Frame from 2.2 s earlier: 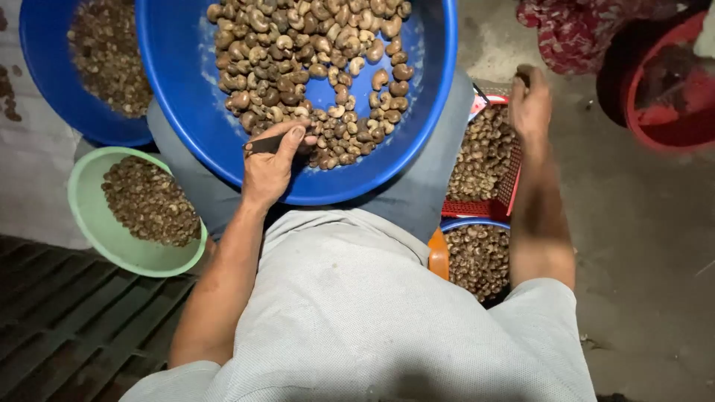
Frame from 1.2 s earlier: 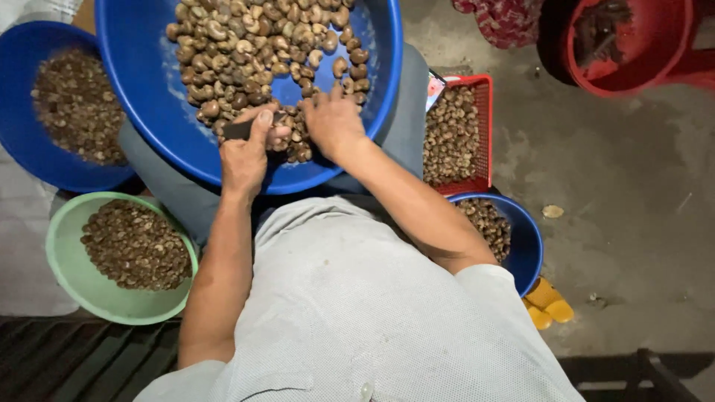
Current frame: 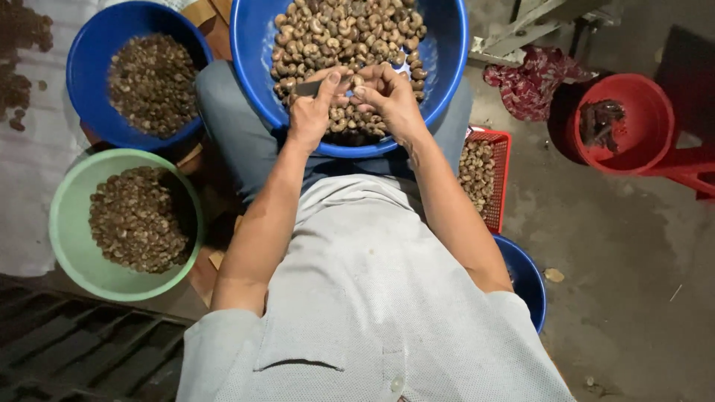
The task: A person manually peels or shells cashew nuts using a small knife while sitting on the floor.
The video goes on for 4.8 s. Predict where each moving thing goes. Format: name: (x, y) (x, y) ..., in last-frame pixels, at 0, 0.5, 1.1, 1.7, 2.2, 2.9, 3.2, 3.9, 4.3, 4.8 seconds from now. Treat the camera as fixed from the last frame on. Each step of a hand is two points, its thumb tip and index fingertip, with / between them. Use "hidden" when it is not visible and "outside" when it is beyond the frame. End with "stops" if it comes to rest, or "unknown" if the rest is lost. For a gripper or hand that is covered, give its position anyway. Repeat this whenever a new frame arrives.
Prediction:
small dark knife: (314, 87) (317, 88) (318, 88) (311, 84) (310, 84) (309, 93) (312, 94) (326, 95) (325, 99) (310, 93)
left hand: (334, 77)/(342, 69) (344, 79)/(352, 75) (347, 79)/(353, 70) (336, 73)/(342, 69) (331, 68)/(342, 69) (333, 84)/(338, 84) (335, 85)/(339, 86) (348, 90)/(349, 90) (345, 96)/(351, 94) (329, 83)/(335, 79)
right hand: (360, 90)/(362, 75) (359, 91)/(357, 82) (367, 75)/(362, 96) (375, 69)/(373, 60) (488, 115)/(487, 114) (457, 130)/(458, 127) (468, 126)/(466, 124) (496, 26)/(503, 9) (392, 53)/(389, 29) (370, 59)/(370, 50)

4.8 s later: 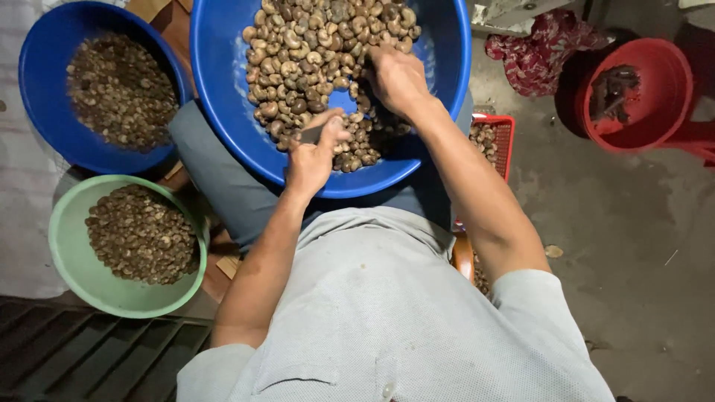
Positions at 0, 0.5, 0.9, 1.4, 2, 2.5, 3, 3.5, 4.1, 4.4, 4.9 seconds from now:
small dark knife: (314, 134) (312, 138) (313, 130) (314, 138) (317, 138) (316, 136) (319, 139) (326, 146) (318, 139) (318, 140) (329, 139)
left hand: (335, 123)/(339, 111) (338, 121)/(351, 109) (336, 114)/(347, 103) (337, 119)/(344, 105) (341, 124)/(346, 109) (344, 123)/(349, 108) (344, 129)/(351, 115) (351, 134)/(359, 120) (343, 129)/(351, 114) (343, 129)/(353, 115) (361, 131)/(363, 119)
right hand: (375, 71)/(374, 61) (361, 121)/(355, 114) (361, 119)/(357, 123) (371, 121)/(360, 120) (361, 124)/(364, 112) (367, 122)/(367, 103) (361, 129)/(365, 110) (363, 131)/(366, 112) (367, 134)/(368, 119) (372, 135)/(372, 125) (503, 184)/(507, 180)

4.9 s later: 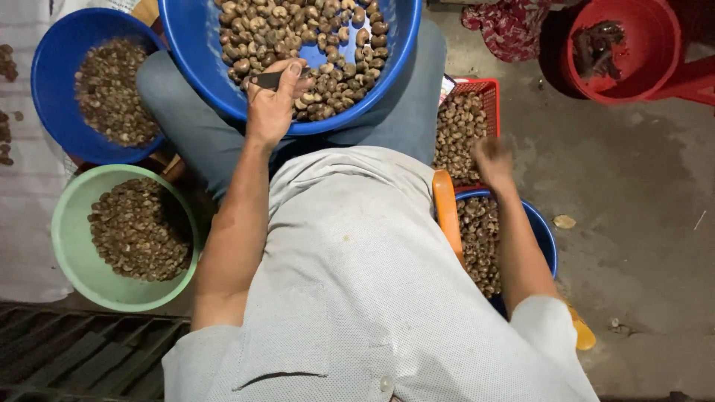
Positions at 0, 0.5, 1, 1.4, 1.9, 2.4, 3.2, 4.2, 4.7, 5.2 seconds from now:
small dark knife: (270, 80) (271, 79) (272, 86) (238, 84) (233, 77) (242, 78) (243, 78) (249, 77) stops
cashew nut: hidden hidden hidden hidden (278, 52) (284, 55) (293, 59) stops
left hand: (297, 68)/(303, 63) (294, 64)/(304, 61) (289, 73)/(295, 62) (257, 58)/(268, 45) (249, 54)/(262, 47) (256, 60)/(274, 50) (259, 56)/(277, 48) (269, 57)/(284, 48) (278, 61)/(290, 52) (271, 59)/(285, 51)
right hand: (476, 146)/(481, 143) (475, 141)/(480, 132) (331, 47)/(332, 34) (306, 53)/(320, 35) (281, 58)/(282, 53) (287, 56)/(283, 50) (295, 66)/(293, 54) (298, 65)/(297, 48) (299, 75)/(300, 55) (300, 73)/(297, 50)

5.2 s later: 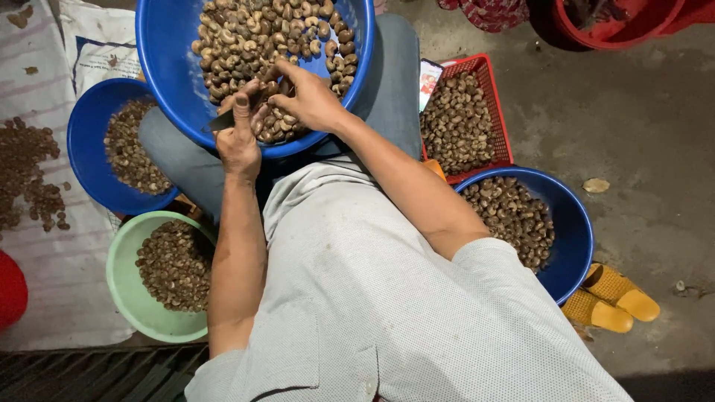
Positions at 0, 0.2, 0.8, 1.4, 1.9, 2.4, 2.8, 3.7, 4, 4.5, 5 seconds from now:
small dark knife: (226, 119) (224, 120) (224, 120) (225, 119) (222, 119) (223, 119) (222, 120) (233, 114) (242, 119) (229, 116) (216, 124)
left hand: (237, 98)/(254, 85) (239, 97)/(251, 85) (236, 97)/(251, 85) (237, 98)/(255, 86) (234, 95)/(248, 85) (234, 97)/(250, 86) (237, 99)/(248, 87) (252, 96)/(260, 90) (263, 101)/(272, 96) (248, 98)/(255, 95) (225, 102)/(235, 96)
right hand: (276, 101)/(268, 80) (269, 94)/(264, 82) (274, 94)/(264, 79) (272, 100)/(265, 82) (272, 100)/(266, 85) (274, 103)/(268, 83) (274, 102)/(270, 85) (371, 69)/(371, 55) (481, 150)/(485, 148) (488, 144)/(497, 145) (280, 102)/(280, 100)

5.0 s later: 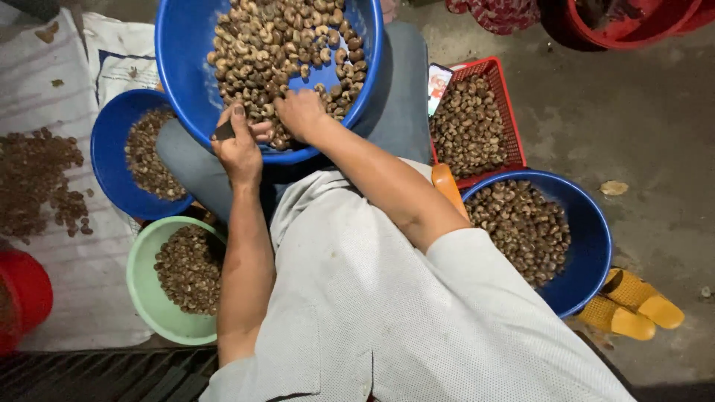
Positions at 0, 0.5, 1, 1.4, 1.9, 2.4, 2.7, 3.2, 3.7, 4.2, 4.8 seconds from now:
small dark knife: (225, 131) (228, 127) (228, 128) (222, 129) (236, 120) (231, 124) (229, 125) (230, 123) (230, 122) (235, 126) (239, 124)
left hand: (233, 110)/(243, 104) (238, 107)/(245, 100) (237, 106)/(248, 99) (232, 105)/(244, 97) (245, 98)/(259, 87) (242, 103)/(258, 92) (243, 103)/(259, 91) (244, 101)/(258, 91) (242, 102)/(257, 91) (249, 105)/(267, 93) (254, 105)/(268, 96)
right hand: (288, 109)/(288, 107) (298, 118)/(300, 121) (308, 131)/(309, 133) (290, 118)/(300, 117) (274, 96)/(284, 88) (275, 101)/(271, 89) (273, 103)/(271, 90) (275, 99)/(272, 88) (276, 97)/(276, 92) (285, 108)/(285, 96) (288, 106)/(286, 90)

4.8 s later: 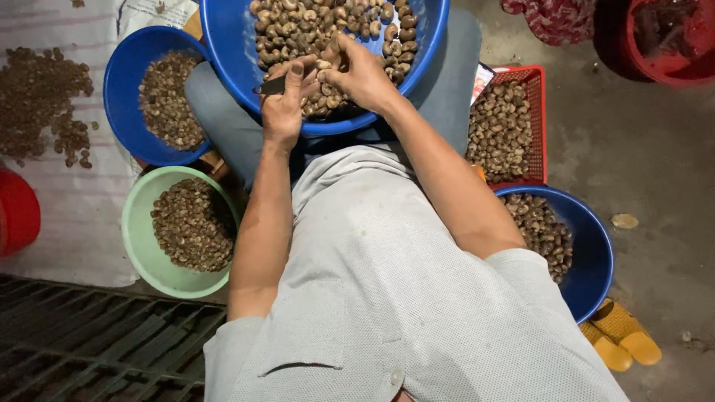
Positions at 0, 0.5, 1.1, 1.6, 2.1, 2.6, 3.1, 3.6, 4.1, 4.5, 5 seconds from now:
cashew nut: (323, 67) (323, 68) (324, 69) (323, 67) (324, 66) (325, 64) (322, 64) (441, 49) hidden hidden hidden
left hand: (297, 67)/(310, 61) (299, 67)/(309, 61) (303, 66)/(315, 61) (302, 69)/(311, 63) (300, 67)/(309, 62) (301, 69)/(312, 61) (300, 66)/(310, 62) (304, 69)/(312, 57) (292, 65)/(302, 56) (290, 68)/(290, 56) (272, 68)/(276, 55)
right hand: (327, 76)/(329, 59) (324, 70)/(325, 61) (325, 78)/(326, 56) (324, 77)/(321, 54) (326, 72)/(324, 66) (327, 65)/(318, 59) (324, 68)/(318, 57) (442, 57)/(442, 37) (520, 202)/(537, 204) (391, 49)/(385, 31) (326, 73)/(314, 55)

